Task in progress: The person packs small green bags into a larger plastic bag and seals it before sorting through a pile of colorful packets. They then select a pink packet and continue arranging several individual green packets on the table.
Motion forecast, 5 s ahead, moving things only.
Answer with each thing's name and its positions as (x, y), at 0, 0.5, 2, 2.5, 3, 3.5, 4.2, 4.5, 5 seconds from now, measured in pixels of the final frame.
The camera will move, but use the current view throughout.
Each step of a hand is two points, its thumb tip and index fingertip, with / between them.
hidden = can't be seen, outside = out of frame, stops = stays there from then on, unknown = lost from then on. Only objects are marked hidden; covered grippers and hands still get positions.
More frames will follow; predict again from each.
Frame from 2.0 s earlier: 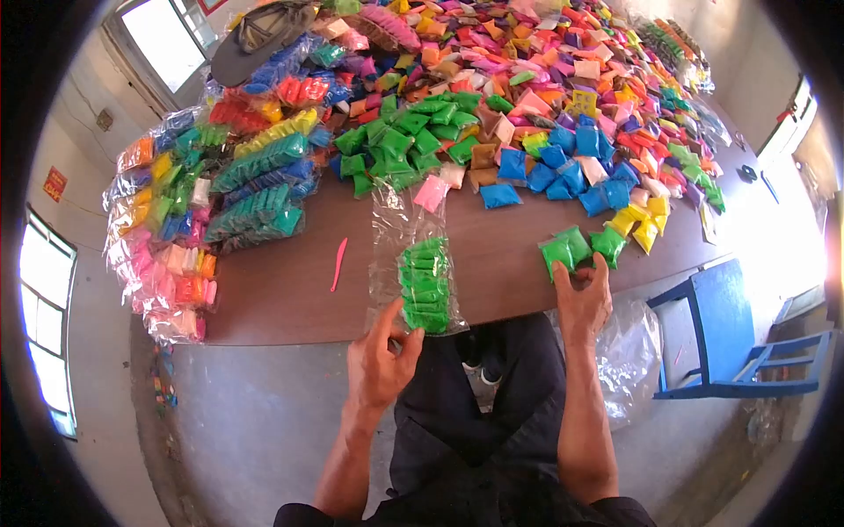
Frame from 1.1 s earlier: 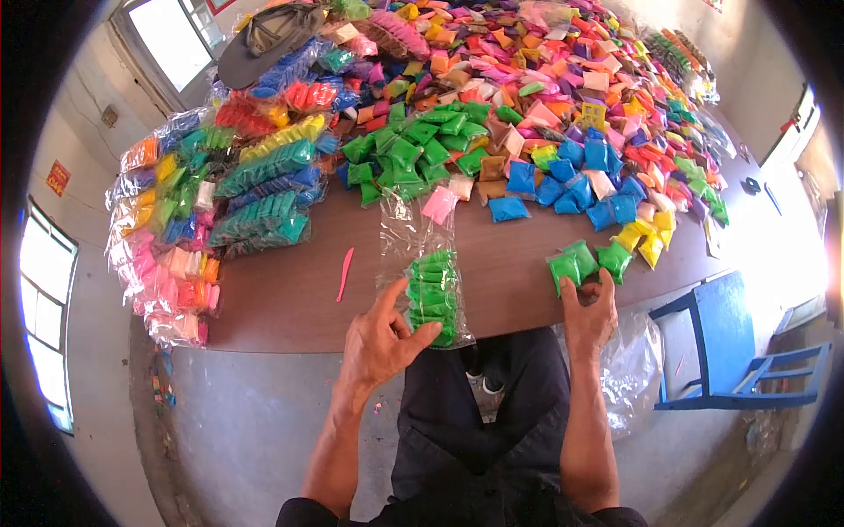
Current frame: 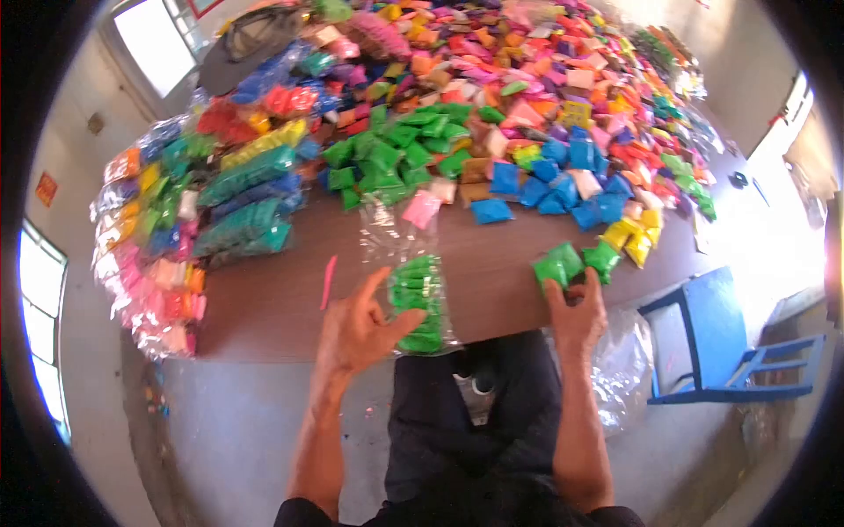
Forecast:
stack of small green packets: (558, 265) (550, 263) (483, 339) (449, 391) (366, 340) (368, 294) (400, 238) (413, 237) (411, 242)
left hand: (417, 317)/(385, 275) (427, 337)/(400, 291) (436, 370)/(409, 323) (425, 381)/(431, 361) (355, 358)/(354, 324) (357, 320)/(353, 283) (394, 250)/(392, 225) (406, 249)/(410, 223) (413, 249)/(413, 229)
right hand: (550, 286)/(586, 270) (537, 286)/(562, 266) (489, 359)/(493, 338) (450, 410)/(451, 369) (367, 368)/(374, 314) (383, 321)/(389, 258) (436, 237)/(438, 216) (433, 234)/(433, 219) (429, 234)/(434, 222)

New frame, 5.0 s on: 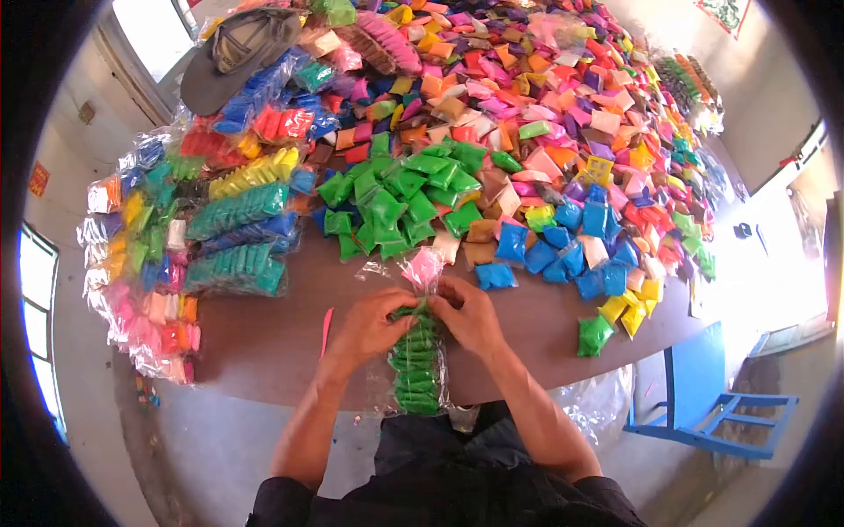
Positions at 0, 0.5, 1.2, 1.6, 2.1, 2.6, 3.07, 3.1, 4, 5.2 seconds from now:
pair of small green packets: (593, 335) (593, 335) (582, 338) (506, 377) (457, 416) (424, 412) (363, 292) (368, 289) (409, 277) (423, 290)
left hand: (414, 322)/(414, 299) (390, 307)/(390, 289) (376, 369)/(369, 348) (469, 413)/(460, 371) (458, 433)/(452, 397) (419, 436)/(418, 392) (362, 313)/(351, 291) (363, 305)/(352, 284) (401, 289)/(398, 265) (402, 304)/(414, 286)
right hand: (430, 300)/(435, 283) (451, 307)/(459, 287) (576, 348)/(600, 333) (505, 401)/(517, 364) (467, 442)/(472, 388) (425, 445)/(428, 374) (438, 324)/(451, 291) (441, 315)/(454, 285) (437, 297)/(446, 275) (429, 304)/(442, 280)

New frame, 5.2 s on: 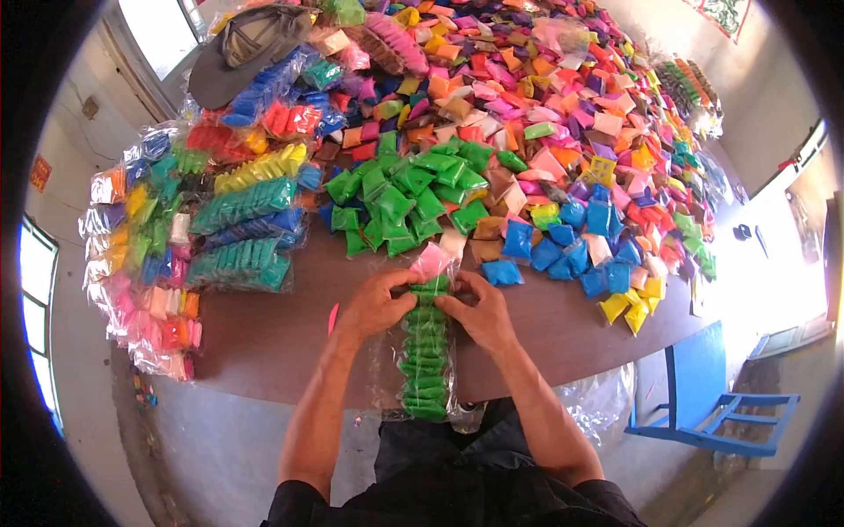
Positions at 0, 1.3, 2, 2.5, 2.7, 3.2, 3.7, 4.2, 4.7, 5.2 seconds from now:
left hand: (410, 299)/(421, 281) (415, 315)/(415, 312) (407, 313)/(411, 303) (415, 310)/(415, 309) (426, 317)/(420, 312) (426, 320)/(419, 323) (403, 306)/(407, 304) (273, 330)/(284, 338) (222, 399)/(271, 412) (274, 428)/(259, 423)
right hand: (437, 300)/(449, 276) (445, 309)/(462, 290) (445, 308)/(458, 290) (446, 308)/(458, 289) (446, 309)/(460, 290) (445, 310)/(460, 292) (446, 309)/(459, 294) (447, 308)/(460, 293) (456, 303)/(464, 290) (457, 304)/(467, 291)

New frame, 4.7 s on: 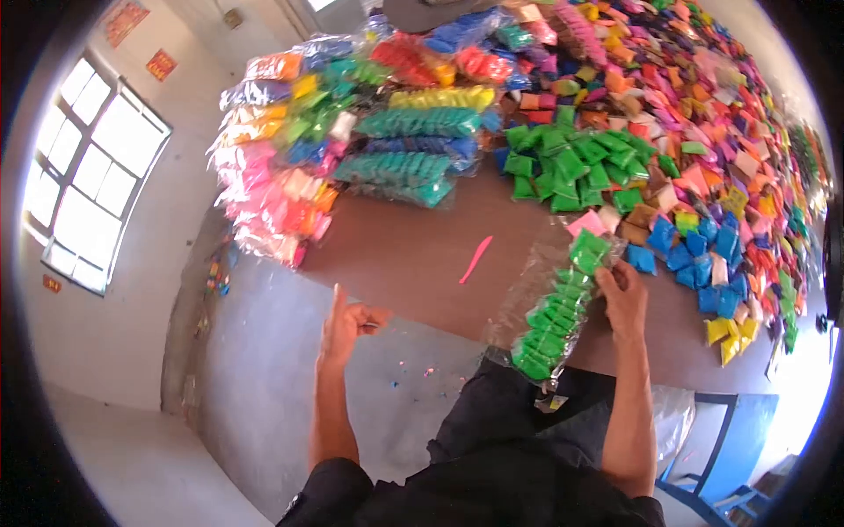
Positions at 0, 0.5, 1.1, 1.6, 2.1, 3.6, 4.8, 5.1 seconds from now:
pair of small green packets: (588, 252) (588, 251) (594, 258) (603, 304) (599, 299) hidden hidden hidden
left hand: (335, 287)/(378, 318) (369, 337)/(355, 327) (488, 336)/(484, 335) (486, 259)/(483, 249) (488, 301)/(475, 278) (484, 300)/(485, 290) (480, 287)/(483, 283) (480, 293)/(483, 278)
right hand: (600, 270)/(606, 263) (601, 271)/(608, 265) (603, 287)/(608, 284) (618, 342)/(613, 353) (613, 289)/(610, 288) (636, 312)/(632, 301) (632, 333)/(635, 326) (631, 331)/(638, 313)

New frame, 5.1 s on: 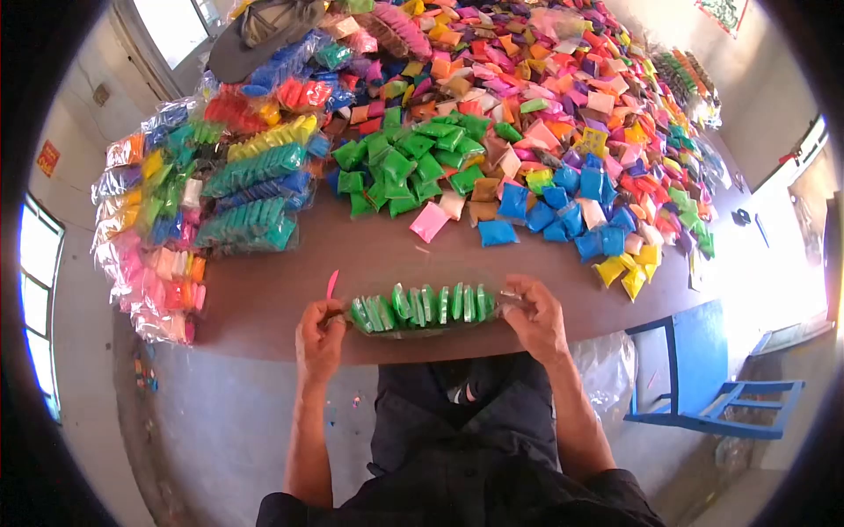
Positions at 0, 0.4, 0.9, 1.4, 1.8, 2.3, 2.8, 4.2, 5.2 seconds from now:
clear plastic bag of green packets: (422, 307) (421, 308) (427, 324) (427, 323) (428, 324) (431, 324) (435, 325) (436, 312) (436, 308)
left hand: (340, 318)/(339, 304) (367, 339)/(355, 298) (369, 332)/(364, 310) (371, 326)/(358, 316) (373, 328)/(368, 314) (356, 318)/(356, 314) (364, 332)/(361, 307) (410, 318)/(409, 298) (398, 307)/(403, 294)
right hand: (504, 305)/(505, 286) (496, 306)/(494, 293) (501, 302)/(500, 297) (494, 296)/(493, 287) (495, 295)/(490, 288) (497, 293)/(492, 283) (502, 294)/(495, 293) (499, 305)/(505, 294) (413, 332)/(412, 304)

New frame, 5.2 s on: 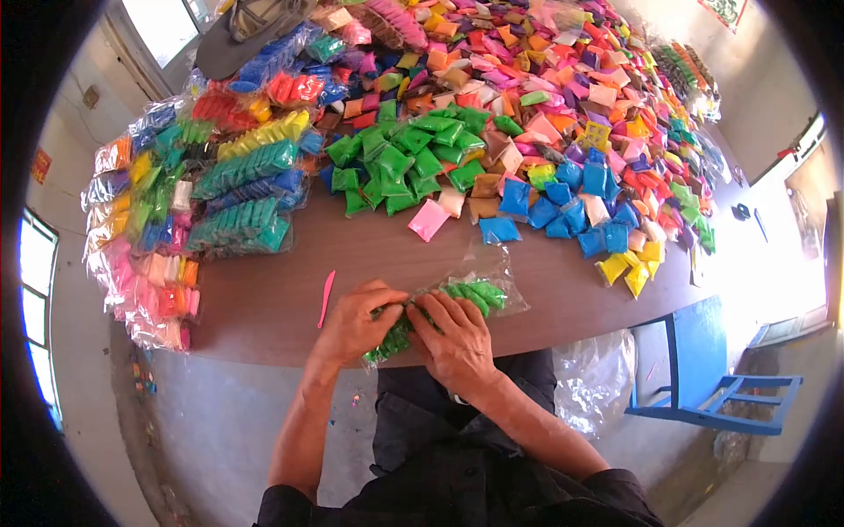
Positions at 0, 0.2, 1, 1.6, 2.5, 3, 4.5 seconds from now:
left hand: (398, 311)/(403, 297) (391, 302)/(397, 290) (406, 347)/(408, 316) (402, 354)/(410, 324) (391, 343)/(398, 323) (391, 339)/(398, 323) (384, 353)/(360, 329)
right hand: (415, 336)/(413, 308) (416, 336)/(413, 309) (418, 333)/(421, 308) (444, 328)/(445, 303) (486, 318)/(490, 295) (506, 301)/(502, 288) (487, 337)/(503, 306)

